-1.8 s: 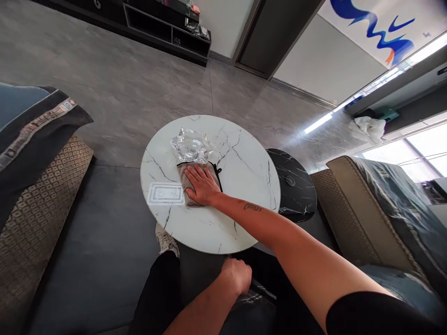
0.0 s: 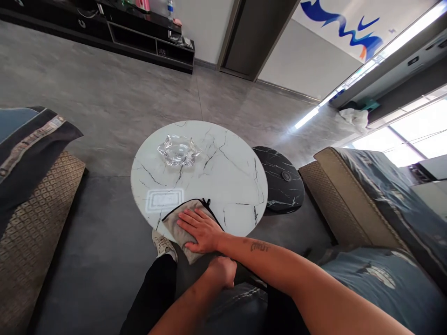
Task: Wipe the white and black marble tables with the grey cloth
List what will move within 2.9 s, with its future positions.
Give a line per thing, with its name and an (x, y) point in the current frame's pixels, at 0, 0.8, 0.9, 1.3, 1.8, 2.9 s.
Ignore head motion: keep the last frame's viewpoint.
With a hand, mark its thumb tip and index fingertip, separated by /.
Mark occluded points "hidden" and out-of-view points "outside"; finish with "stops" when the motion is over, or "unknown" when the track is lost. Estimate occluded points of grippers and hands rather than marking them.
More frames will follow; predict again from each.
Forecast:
grey cloth with black trim: (193, 228) (248, 207) (247, 207) (223, 181) (206, 141) (251, 158)
left hand: (232, 290)/(235, 272) (235, 286)/(235, 270) (236, 284)/(236, 269) (238, 284)/(237, 270) (238, 272)/(237, 273) (236, 277)/(236, 264)
right hand: (186, 247)/(177, 221) (245, 218)/(239, 199) (244, 218)/(238, 199) (217, 190)/(211, 173) (199, 144)/(197, 132) (246, 151)/(254, 149)

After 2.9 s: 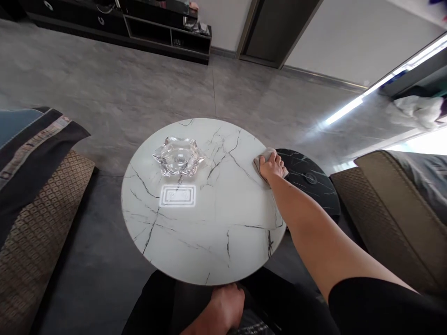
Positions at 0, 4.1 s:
grey cloth with black trim: (269, 165) (173, 253)
left hand: (237, 324)/(240, 302) outside/(233, 310)
right hand: (262, 157)/(274, 153) (165, 279)/(155, 247)

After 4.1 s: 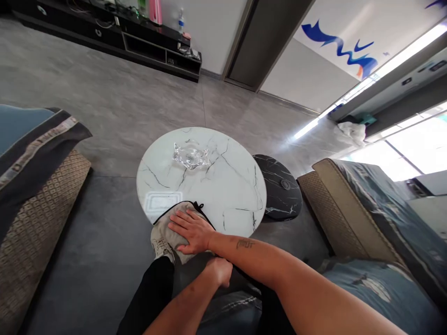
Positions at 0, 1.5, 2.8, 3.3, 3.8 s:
grey cloth with black trim: (183, 229) (255, 207) (155, 203) (192, 215) (256, 204)
right hand: (177, 250)/(169, 224) (250, 201)/(252, 190) (134, 210)/(140, 189) (177, 227)/(178, 202) (247, 201)/(251, 189)

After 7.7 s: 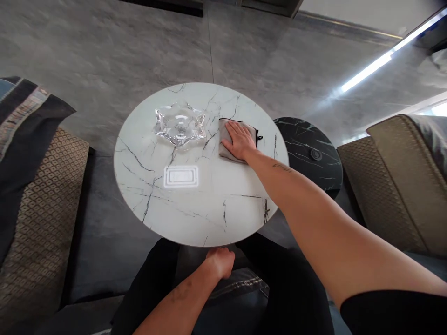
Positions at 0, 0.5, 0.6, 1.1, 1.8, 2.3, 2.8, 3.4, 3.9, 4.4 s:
grey cloth with black trim: (237, 140) (272, 144) (276, 152) (268, 187) (151, 178) (148, 216) (208, 220) (263, 170) (203, 167) (231, 212)
right hand: (222, 140)/(226, 123) (264, 134)/(275, 126) (270, 140)/(283, 133) (261, 175)/(275, 165) (130, 182)/(138, 159) (137, 233)/(122, 214) (196, 235)/(188, 210) (251, 166)/(256, 151) (186, 168)/(192, 149) (216, 222)/(214, 196)

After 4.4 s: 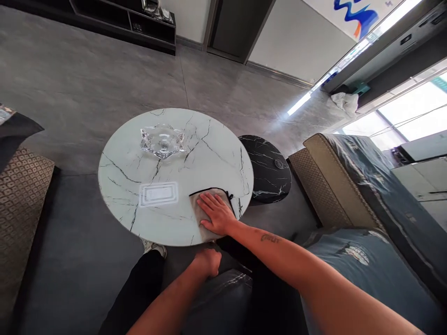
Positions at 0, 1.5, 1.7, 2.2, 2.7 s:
grey cloth with black trim: (212, 212) (227, 200) (223, 183) (184, 204) (225, 201)
right hand: (201, 223)/(197, 200) (218, 206)/(214, 188) (212, 182)/(215, 168) (171, 214)/(168, 193) (218, 210)/(212, 193)

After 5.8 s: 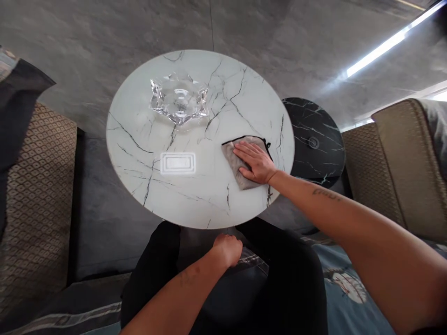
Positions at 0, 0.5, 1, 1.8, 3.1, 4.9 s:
grey cloth with black trim: (248, 161) (264, 120) (281, 141) (267, 193) (282, 166) (128, 105)
left hand: (234, 259)/(236, 250) (234, 253)/(236, 245) (235, 258)/(238, 248) (233, 265)/(235, 254) (234, 260)/(237, 251) (246, 258)/(252, 255)
right hand: (239, 168)/(232, 149) (252, 112)/(260, 102) (273, 131)/(285, 123) (262, 182)/(275, 166) (278, 162)/(286, 148) (104, 91)/(136, 101)

